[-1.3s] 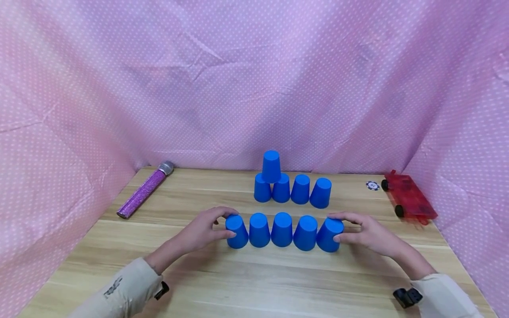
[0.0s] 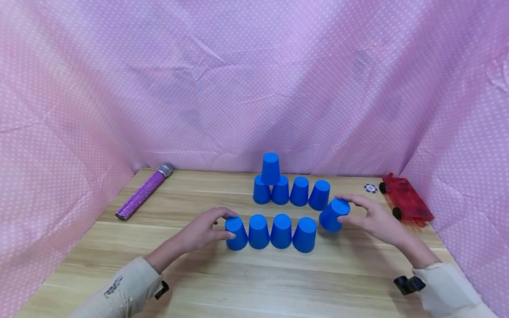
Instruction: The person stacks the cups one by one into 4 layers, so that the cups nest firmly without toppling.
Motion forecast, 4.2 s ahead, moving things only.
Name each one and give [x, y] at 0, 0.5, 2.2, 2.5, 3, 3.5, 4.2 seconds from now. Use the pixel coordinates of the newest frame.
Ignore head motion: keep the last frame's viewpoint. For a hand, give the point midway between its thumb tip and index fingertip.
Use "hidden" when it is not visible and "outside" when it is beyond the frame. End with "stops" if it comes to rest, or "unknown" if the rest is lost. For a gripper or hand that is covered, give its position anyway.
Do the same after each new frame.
blue plastic cup: [334, 215] [332, 183] [315, 172] stops
right hand: [337, 208] [336, 175] [317, 162] [316, 161] [317, 162] [318, 162] [325, 173]

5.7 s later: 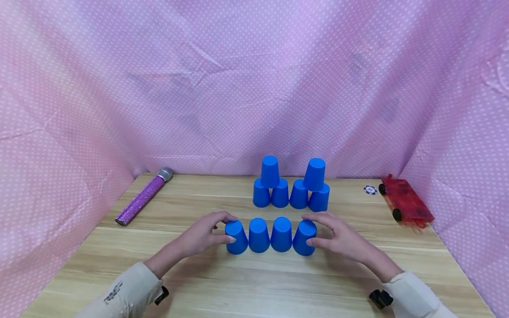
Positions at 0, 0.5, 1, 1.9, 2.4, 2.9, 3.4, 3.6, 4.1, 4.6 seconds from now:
blue plastic cup: [235, 238] [235, 238] [235, 238] [236, 237] [233, 227] [236, 218] [239, 204] [240, 201] [251, 194] [265, 185]
left hand: [234, 232] [234, 231] [234, 231] [234, 231] [230, 221] [233, 211] [235, 196] [237, 192] [249, 185] [261, 174]

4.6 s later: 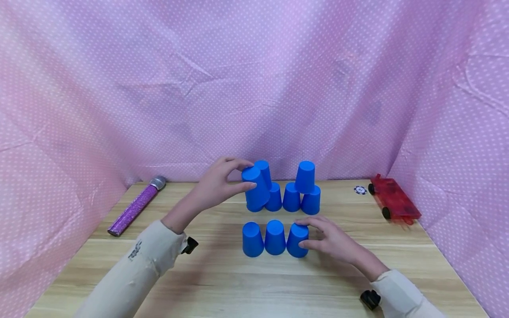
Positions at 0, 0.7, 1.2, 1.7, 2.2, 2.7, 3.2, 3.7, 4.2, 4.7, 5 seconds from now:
blue plastic cup: [255, 187] [269, 173] [276, 167] [279, 162] [283, 162] [284, 164] [285, 166] [284, 169] [284, 172] stops
left hand: [251, 177] [267, 163] [275, 158] [279, 152] [283, 152] [285, 154] [286, 157] [287, 159] [287, 162] stops

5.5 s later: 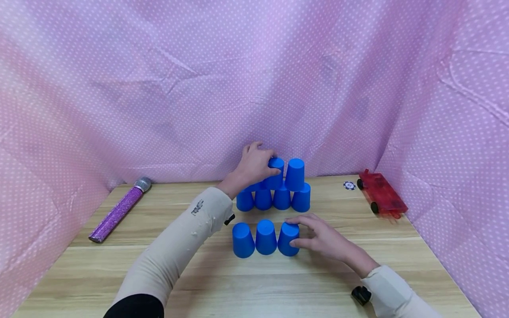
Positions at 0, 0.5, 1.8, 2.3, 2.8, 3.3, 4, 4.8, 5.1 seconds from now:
left hand: [277, 163] [276, 163] [246, 177] [235, 217] [241, 233] stops

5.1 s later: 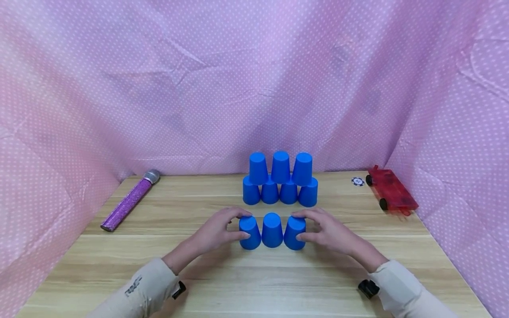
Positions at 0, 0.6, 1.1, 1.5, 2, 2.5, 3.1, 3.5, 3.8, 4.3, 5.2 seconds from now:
blue plastic cup: [295, 232] [299, 227] [310, 202] [313, 176] [310, 150] [300, 138] [295, 141] stops
right hand: [294, 227] [299, 222] [310, 196] [315, 168] [311, 140] [300, 126] [294, 130] stops

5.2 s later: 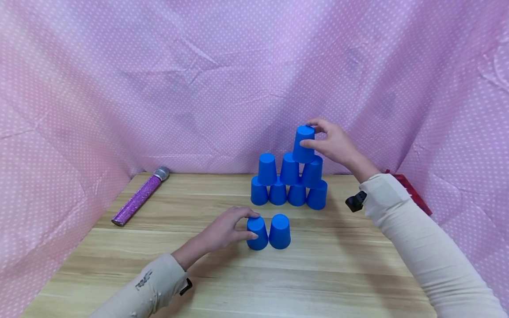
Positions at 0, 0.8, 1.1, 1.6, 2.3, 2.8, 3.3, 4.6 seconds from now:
right hand: [303, 132] [306, 130] [316, 127] [308, 183] [277, 229] stops

